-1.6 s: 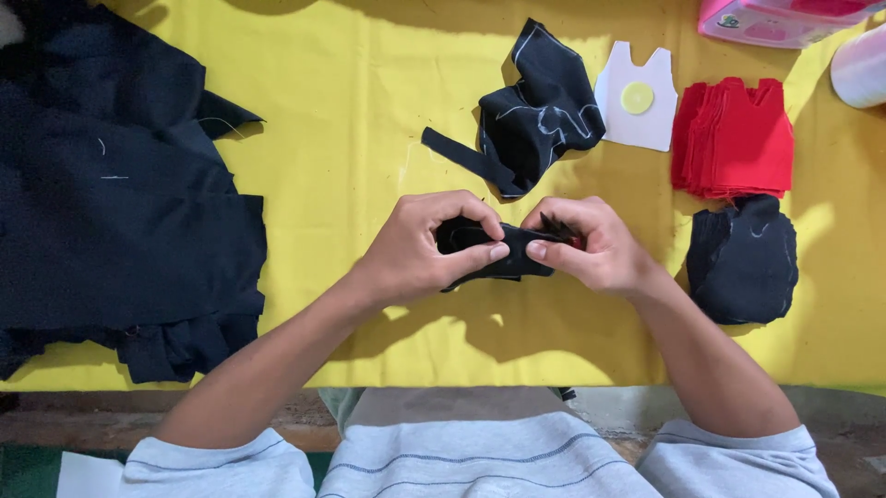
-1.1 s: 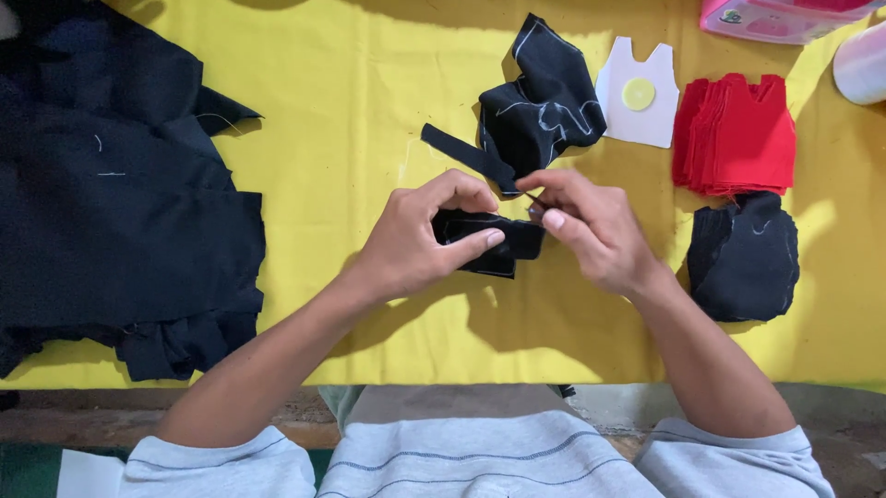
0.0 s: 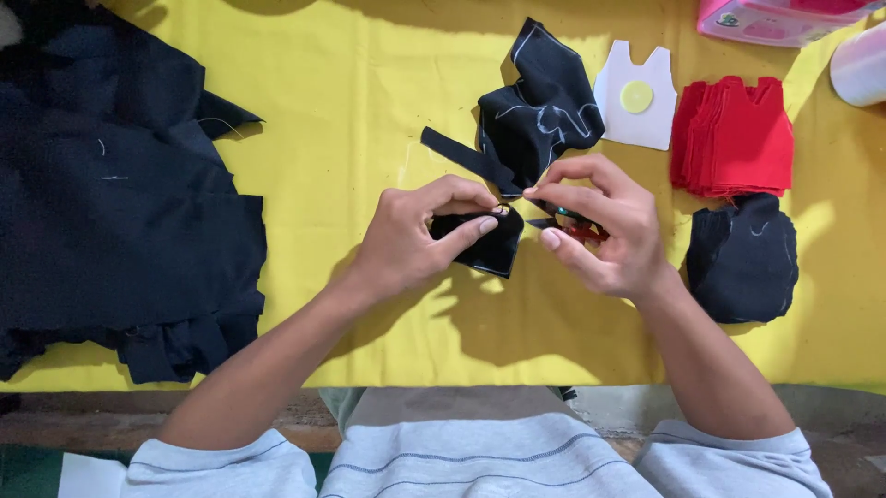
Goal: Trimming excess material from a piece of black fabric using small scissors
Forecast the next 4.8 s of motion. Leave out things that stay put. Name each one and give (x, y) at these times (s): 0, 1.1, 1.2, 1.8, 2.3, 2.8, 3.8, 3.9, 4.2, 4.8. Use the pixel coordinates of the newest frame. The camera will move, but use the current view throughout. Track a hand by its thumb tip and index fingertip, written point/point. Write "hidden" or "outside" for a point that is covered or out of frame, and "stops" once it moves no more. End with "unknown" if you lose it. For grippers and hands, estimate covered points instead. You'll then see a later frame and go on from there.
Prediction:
small red-handled thread snips: (568, 225) (544, 235) stops
left hand: (490, 224)/(495, 204) (489, 220)/(500, 211) (489, 218)/(499, 209) (490, 225)/(504, 215) (493, 229)/(502, 218) (496, 230)/(506, 217) stops
right hand: (540, 234)/(530, 195) (524, 238)/(511, 215) (525, 232)/(511, 214) (524, 233)/(508, 215) (525, 227)/(507, 216) (522, 229)/(506, 215) stops

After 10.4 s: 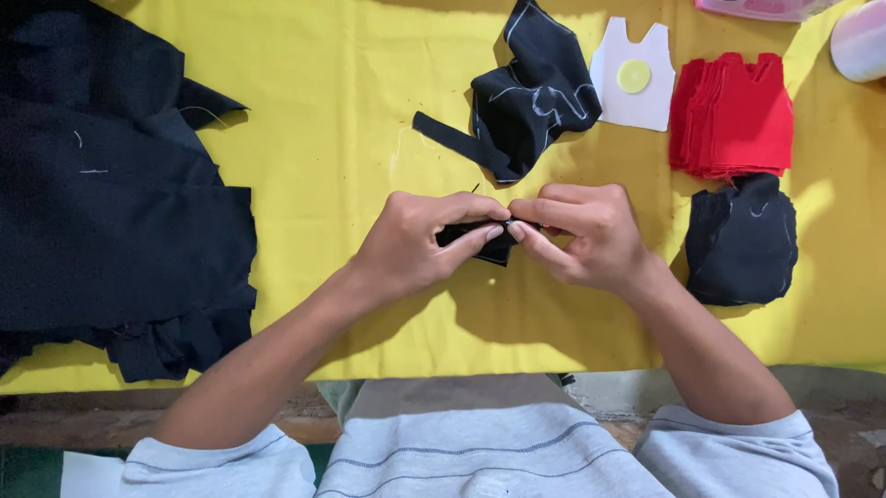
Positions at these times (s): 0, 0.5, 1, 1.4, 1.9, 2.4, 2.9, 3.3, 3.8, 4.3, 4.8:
small black fabric piece with chalk outline: (482, 242) (481, 241) (481, 241) (480, 245) (490, 237) (493, 191) (477, 217) (462, 207) (457, 209) (464, 222) (459, 217)
small red-handled thread snips: (541, 228) (541, 224) (538, 227) (565, 208) (582, 206) (587, 193) (569, 190) (563, 199) (554, 190) (543, 198) (534, 194)
left hand: (494, 227)/(507, 215) (494, 224)/(508, 206) (494, 228)/(511, 209) (496, 230)/(506, 185) (502, 257)/(502, 191) (471, 199)/(453, 95) (481, 225)/(493, 192) (489, 220)/(493, 198) (486, 217)/(494, 187) (494, 235)/(506, 216) (493, 228)/(500, 197)
right hand: (516, 223)/(501, 215) (518, 222)/(501, 216) (513, 225)/(498, 216) (542, 207)/(515, 193) (529, 224)/(532, 215) (543, 216)/(552, 206) (532, 209)/(525, 147) (516, 219)/(518, 156) (555, 208)/(538, 159) (549, 201)/(520, 178) (544, 196)/(514, 181)

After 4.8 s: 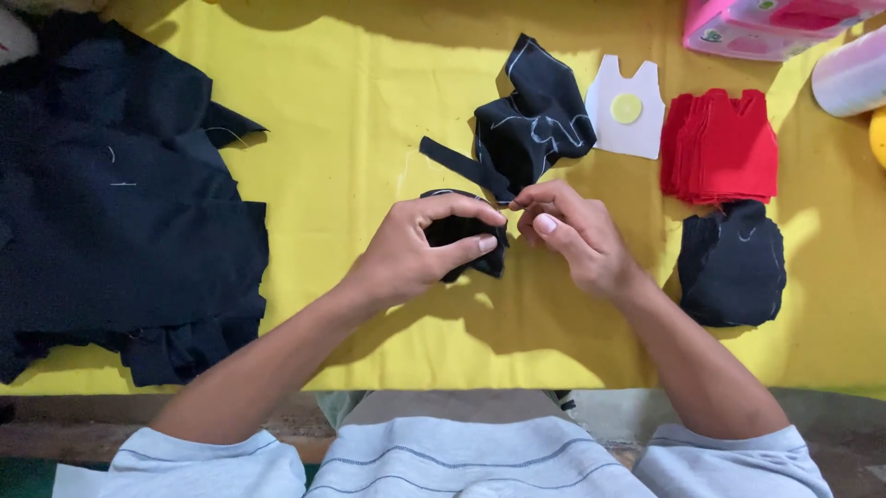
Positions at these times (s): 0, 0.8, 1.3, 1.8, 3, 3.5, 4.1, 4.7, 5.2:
small black fabric piece with chalk outline: (462, 234) (467, 240) (466, 231) (471, 243) (471, 248) (468, 239) (451, 215) stops
left hand: (494, 245)/(502, 216) (500, 241)/(502, 216) (495, 240)/(500, 213) (502, 243)/(507, 211) (492, 255)/(512, 246) (494, 253)/(512, 239) (485, 229)/(498, 211) (487, 237)/(502, 229) (485, 232)/(501, 215)

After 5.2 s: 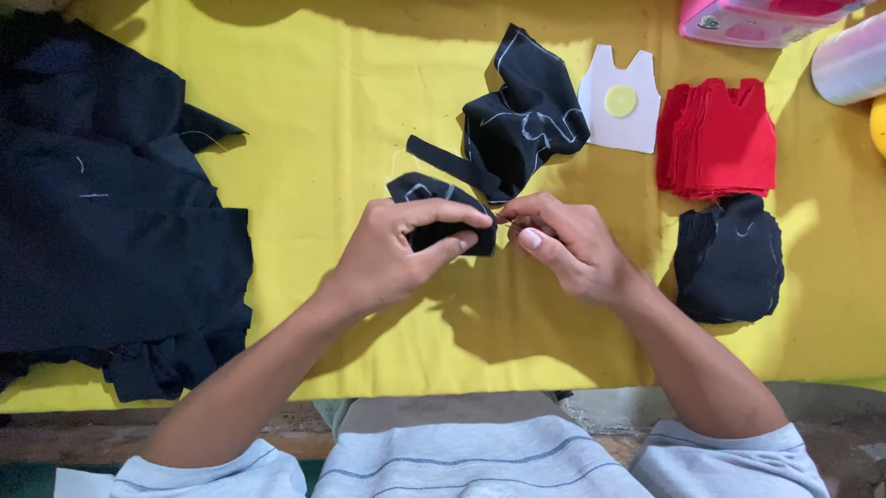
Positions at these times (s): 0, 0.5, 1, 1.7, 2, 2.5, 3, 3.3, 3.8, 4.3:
small red-handled thread snips: (530, 225) (529, 233) (535, 238) (532, 245) (529, 240) (531, 240) (532, 241) (532, 242) (558, 217) (555, 239)
right hand: (528, 228)/(498, 215) (516, 228)/(488, 223) (528, 241)/(496, 231) (518, 252)/(490, 221) (518, 246)/(488, 221) (517, 244)/(488, 219) (514, 246)/(485, 221) (517, 244)/(488, 223) (548, 219)/(521, 190) (545, 255)/(514, 219)

